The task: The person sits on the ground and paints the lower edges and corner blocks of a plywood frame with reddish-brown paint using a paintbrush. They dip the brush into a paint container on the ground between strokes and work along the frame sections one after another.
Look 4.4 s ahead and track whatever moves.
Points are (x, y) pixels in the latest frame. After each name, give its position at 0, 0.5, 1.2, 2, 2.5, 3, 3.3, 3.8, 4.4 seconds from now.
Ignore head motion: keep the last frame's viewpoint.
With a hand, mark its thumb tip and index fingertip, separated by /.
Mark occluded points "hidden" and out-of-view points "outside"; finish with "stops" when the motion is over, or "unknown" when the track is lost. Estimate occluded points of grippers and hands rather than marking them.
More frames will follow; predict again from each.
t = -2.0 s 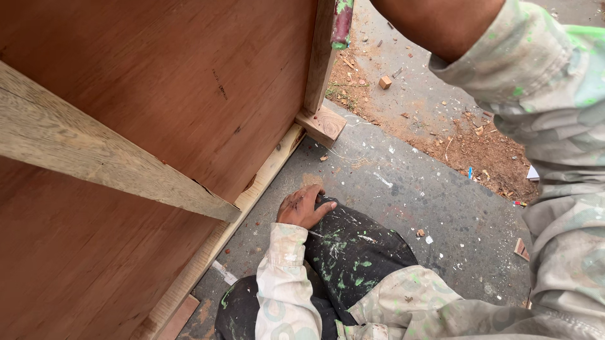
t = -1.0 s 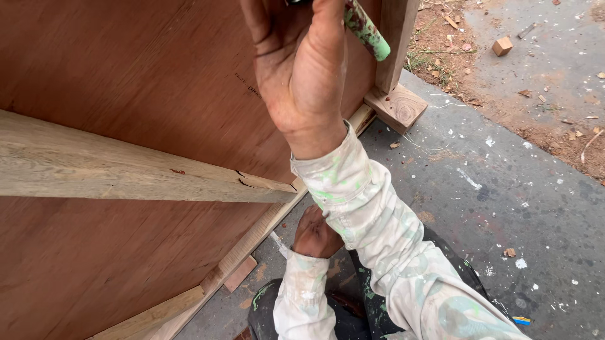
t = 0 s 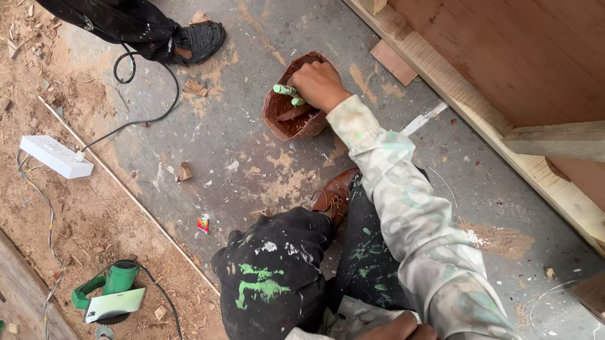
green-handled paintbrush: (294, 95) (330, 65) (409, 66) hidden hidden hidden hidden hidden hidden
left hand: outside/(423, 335) outside outside/(410, 327) unknown
right hand: (300, 83)/(297, 84) (328, 64)/(333, 57) (436, 60)/(410, 48) unknown

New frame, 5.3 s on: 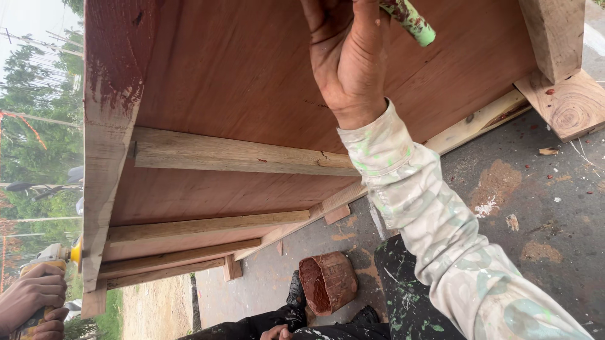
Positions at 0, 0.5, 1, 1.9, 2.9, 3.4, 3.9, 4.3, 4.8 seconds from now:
green-handled paintbrush: (402, 13) (263, 114) (452, 135) (321, 302) (324, 179) (244, 145) (350, 46) (301, 70) (273, 88)
left hand: (72, 300)/(82, 285) (287, 326)/(286, 327) (285, 338)/outside outside unknown
right hand: outside (282, 110)/(285, 102) (399, 158)/(393, 143) (319, 294)/(322, 294) (337, 189)/(341, 174) (260, 149)/(270, 135) (363, 60)/(365, 40) (326, 89)/(332, 76) (296, 97)/(303, 78)

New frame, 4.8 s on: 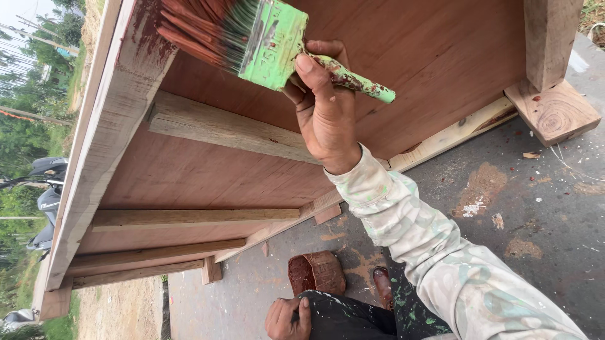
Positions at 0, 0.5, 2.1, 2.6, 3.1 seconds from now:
green-handled paintbrush: (287, 51) (391, 7) hidden hidden hidden
left hand: (302, 298)/(299, 303) (363, 240)/(356, 243) (407, 157)/(407, 163) (404, 161)/(402, 166) (404, 165)/(400, 170)
right hand: (311, 61)/(317, 45) (418, 13)/outside unknown

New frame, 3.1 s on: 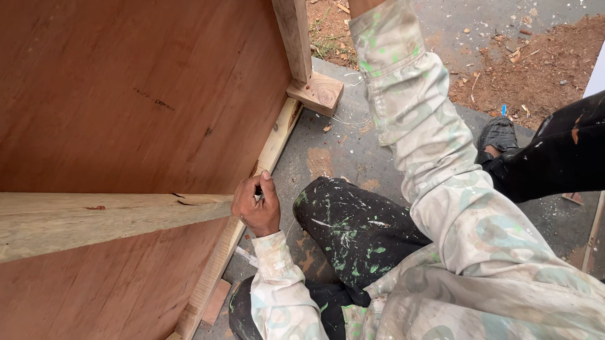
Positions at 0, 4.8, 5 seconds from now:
green-handled paintbrush: hidden outside (336, 32)
left hand: (266, 172)/(265, 181) (281, 212)/(293, 206) (284, 215)/(295, 210)

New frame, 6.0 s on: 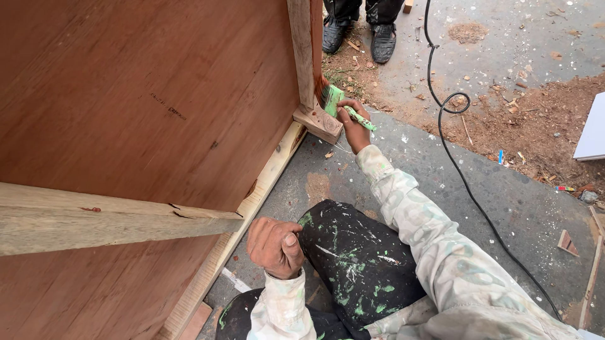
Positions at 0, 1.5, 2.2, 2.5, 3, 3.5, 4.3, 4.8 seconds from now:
green-handled paintbrush: (338, 104) (335, 113) (329, 120) (336, 106) (339, 103) (330, 118) (342, 113) (330, 122)
left hand: (290, 230)/(298, 230) (293, 226)/(299, 227) (293, 219)/(297, 221) (290, 221)/(296, 223) (298, 225)/(301, 226) (297, 225)/(299, 227) (297, 218)/(300, 223) (299, 223)/(301, 226)
right hand: (336, 105)/(336, 100) (339, 111)/(338, 108) (336, 112)/(334, 111) (337, 104)/(335, 101) (338, 107)/(338, 103) (333, 113)/(332, 111) (346, 111)/(347, 107) (333, 116)/(333, 113)

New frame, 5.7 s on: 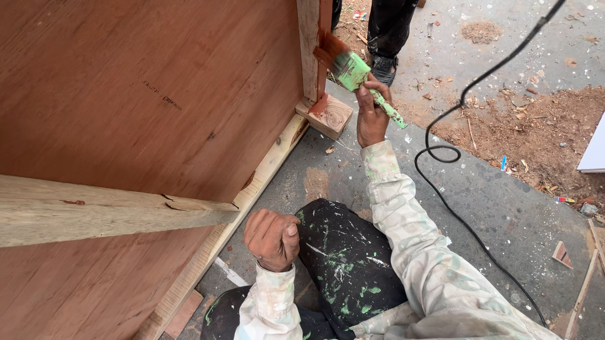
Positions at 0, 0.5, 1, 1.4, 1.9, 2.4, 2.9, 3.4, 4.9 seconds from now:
green-handled paintbrush: (359, 76) (339, 111) (357, 85) (351, 103) (356, 101) (349, 119) (340, 133) (351, 123) (309, 134)
right hand: (360, 91)/(362, 87) (341, 116)/(339, 110) (362, 96)/(365, 93) (354, 99)/(357, 97) (353, 96)/(353, 90) (353, 125)/(349, 120) (349, 139)/(339, 130) (361, 143)/(348, 141) (320, 132)/(304, 132)

